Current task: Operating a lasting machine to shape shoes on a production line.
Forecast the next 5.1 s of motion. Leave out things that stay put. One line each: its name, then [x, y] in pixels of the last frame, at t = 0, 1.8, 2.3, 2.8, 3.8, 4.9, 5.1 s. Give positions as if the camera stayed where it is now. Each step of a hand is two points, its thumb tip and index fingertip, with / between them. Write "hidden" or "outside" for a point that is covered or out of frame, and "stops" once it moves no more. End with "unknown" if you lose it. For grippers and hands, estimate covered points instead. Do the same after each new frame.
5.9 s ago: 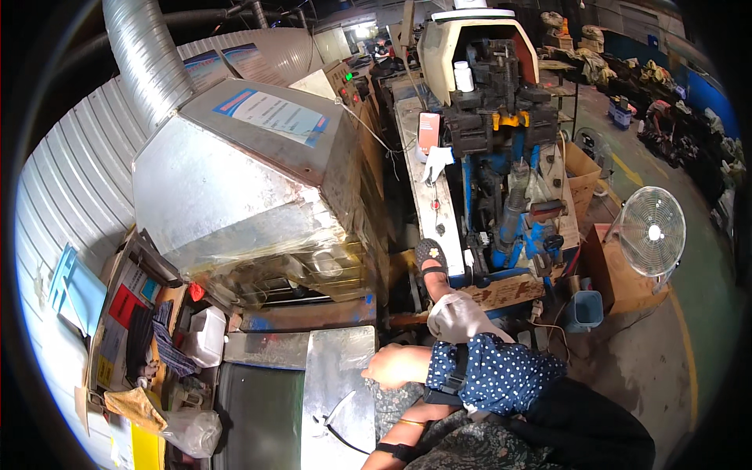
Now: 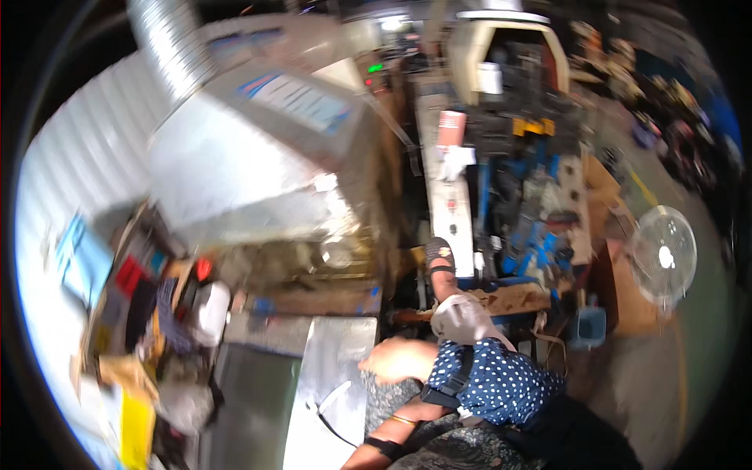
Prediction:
black shoe on last with white insole: hidden outside outside [392, 459] [381, 432] [385, 418] [379, 422]
left hand: [456, 405]/[464, 392] outside outside [377, 428]/[368, 394] [400, 395]/[386, 376] [371, 397]/[369, 405] [368, 406]/[365, 402]
right hand: [381, 380]/[367, 368] [435, 438]/[423, 427] [452, 423]/[442, 415] [416, 415]/[405, 391] [426, 404]/[423, 401] [394, 412]/[406, 387] [394, 414]/[401, 387]

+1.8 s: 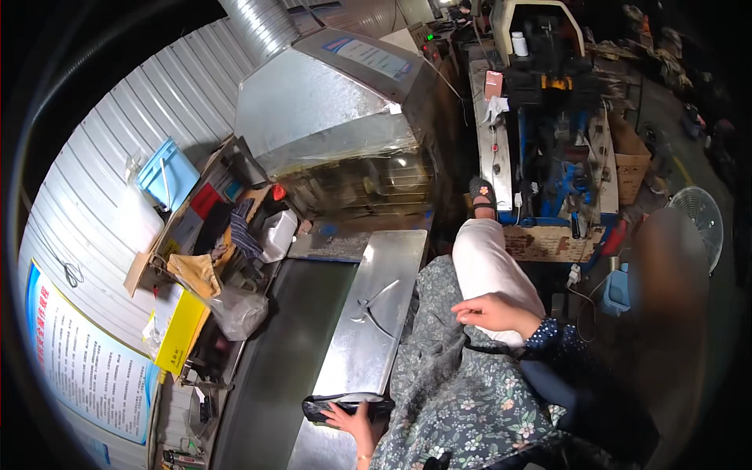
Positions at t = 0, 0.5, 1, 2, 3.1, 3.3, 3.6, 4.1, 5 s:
black shoe on last with white insole: [347, 408] [335, 386] [424, 265] [419, 287] [422, 291] [417, 292] [414, 281] [500, 142] [565, 102]
left hand: [365, 400]/[328, 403] [347, 397]/[334, 392] [415, 289]/[411, 270] [437, 281]/[426, 267] [412, 291]/[409, 303] [409, 299]/[406, 299] [393, 280]/[410, 273] [447, 328]/[448, 312] [448, 327]/[448, 321]
right hand: [463, 321]/[454, 312] [479, 316]/[471, 309] [448, 272]/[440, 242] [458, 298]/[456, 298] [430, 302]/[443, 286] [430, 302]/[439, 282] [424, 268]/[419, 268] [530, 197]/[532, 163] [567, 142]/[569, 117]

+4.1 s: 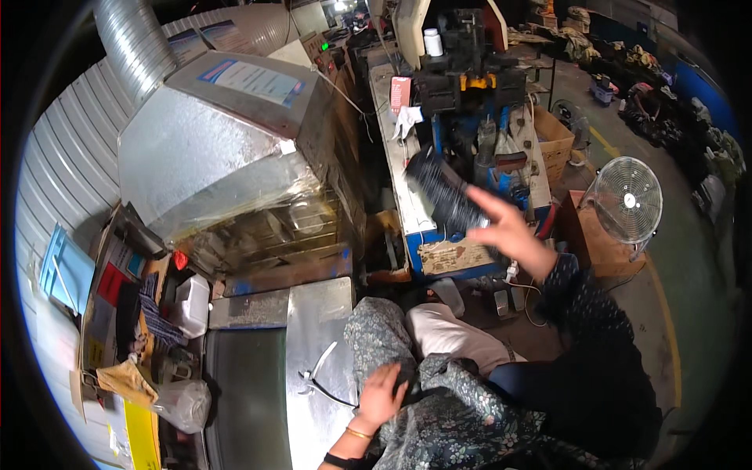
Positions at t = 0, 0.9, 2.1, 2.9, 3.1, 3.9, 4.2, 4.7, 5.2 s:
black shoe on last with white insole: [447, 195] [502, 117] hidden [511, 126] stops
black shoe on last with white insole: hidden hidden outside [262, 446] [327, 390] [384, 366] [393, 376] [396, 371] [372, 376]
left hand: [405, 385]/[400, 368] [404, 379]/[403, 372] outside outside/[297, 454] [327, 410]/[356, 392] [372, 340]/[358, 324] [382, 354]/[370, 343] [363, 349]/[366, 336] [365, 376]/[361, 382]
right hand: [473, 234]/[468, 190] [498, 151]/[498, 123] [464, 278]/[461, 270] [370, 342]/[356, 329] [349, 353]/[320, 319] [400, 344]/[402, 350] [399, 345]/[401, 361] [403, 362]/[403, 348] [383, 363]/[386, 344]

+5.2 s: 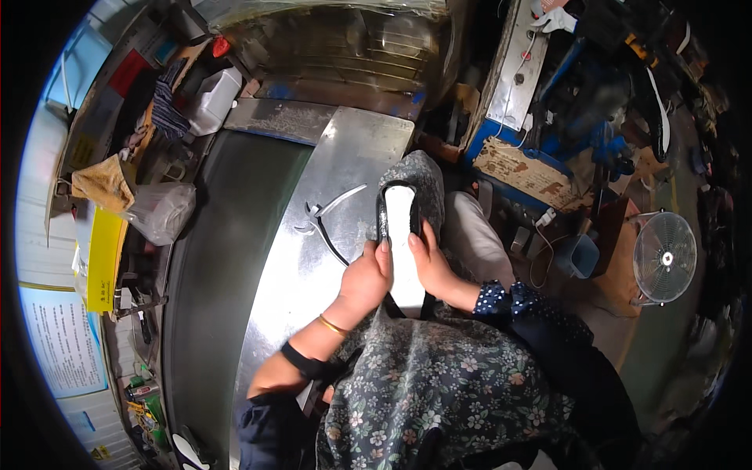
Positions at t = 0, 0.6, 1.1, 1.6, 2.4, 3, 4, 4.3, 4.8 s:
black shoe on last with white insole: [656, 112] [656, 112] [656, 112] [659, 95] [379, 217] [385, 131] [379, 82] stops
black shoe on last with white insole: [401, 247] [407, 256] [409, 238] [304, 235] [306, 232] [307, 222] [673, 108] [666, 96] [657, 88]
left hand: [386, 240]/[375, 244] [392, 182]/[379, 205] [394, 267]/[395, 244] [332, 280]/[314, 253] [356, 197]/[371, 189] [321, 243]/[284, 228] [416, 262]/[420, 255] [423, 260]/[426, 254] [426, 254]/[426, 250]
right hand: [413, 235]/[422, 214] [403, 177]/[407, 182] [413, 151]/[402, 159] [651, 123]/[666, 109] [468, 247]/[451, 188] [412, 129]/[415, 113] [649, 122]/[658, 106] [649, 98]/[654, 88] [631, 110]/[645, 91]

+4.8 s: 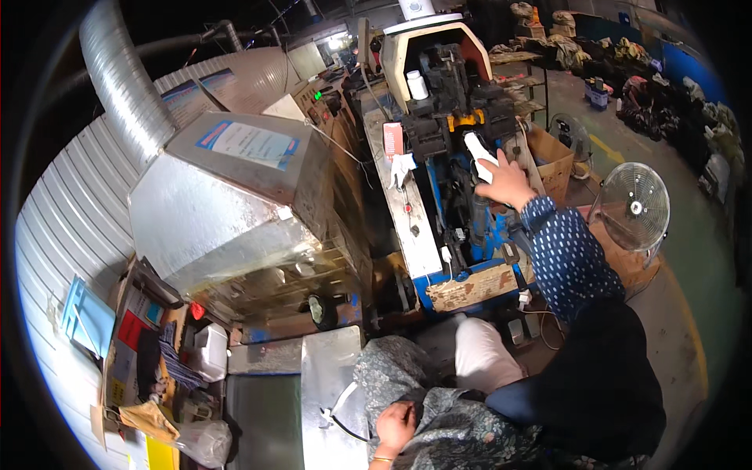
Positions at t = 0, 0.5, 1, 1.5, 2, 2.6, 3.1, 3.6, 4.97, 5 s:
black shoe on last with white insole: [482, 159] [487, 154] [478, 134] [476, 131] [477, 129] [475, 127] [475, 127] [480, 131] [405, 445] [400, 447]
left hand: [413, 411]/[413, 408] [412, 411]/[412, 407] [414, 414]/[412, 410] [412, 416]/[410, 412] [413, 415]/[412, 409] [415, 414]/[412, 410] [417, 413]/[416, 408] [415, 411]/[414, 407] [414, 432]/[401, 407] [399, 431]/[387, 408]
right hand: [486, 191]/[486, 161] [489, 182]/[489, 153] [480, 160]/[482, 133] [479, 154]/[482, 128] [479, 153]/[483, 127] [469, 142]/[475, 121] [473, 140]/[479, 118] [480, 151]/[486, 127] [422, 440]/[401, 427] [420, 436]/[401, 423]

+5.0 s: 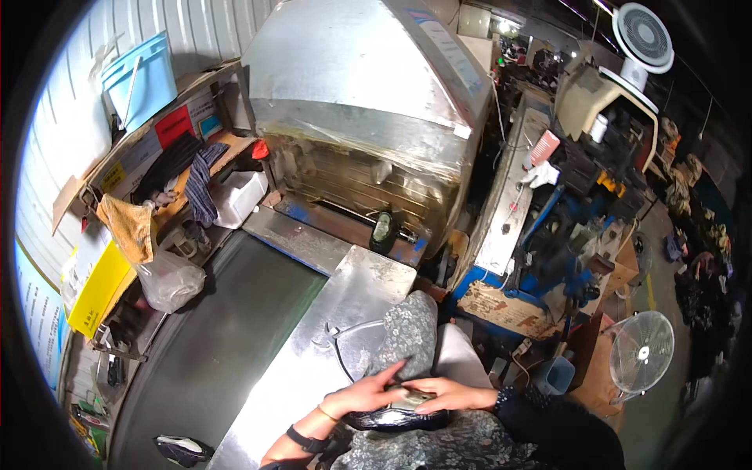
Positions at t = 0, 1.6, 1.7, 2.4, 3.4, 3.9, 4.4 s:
black shoe on last with white insole: [397, 411] [365, 223] stops
black shoe on last with white insole: [183, 450] [183, 450] [183, 450] hidden [471, 401] [463, 377] [454, 373]
left hand: [401, 393]/[398, 364] [283, 410]/[267, 388] [274, 410]/[255, 388] [174, 399]/[170, 397] [406, 328]/[417, 334] [425, 355]/[412, 330] [416, 358]/[395, 326]
right hand: [418, 409]/[403, 386] [384, 382]/[376, 382] [387, 380]/[379, 379] [373, 383]/[365, 381] [409, 374]/[412, 350] [425, 365]/[425, 356] [410, 352]/[404, 333]

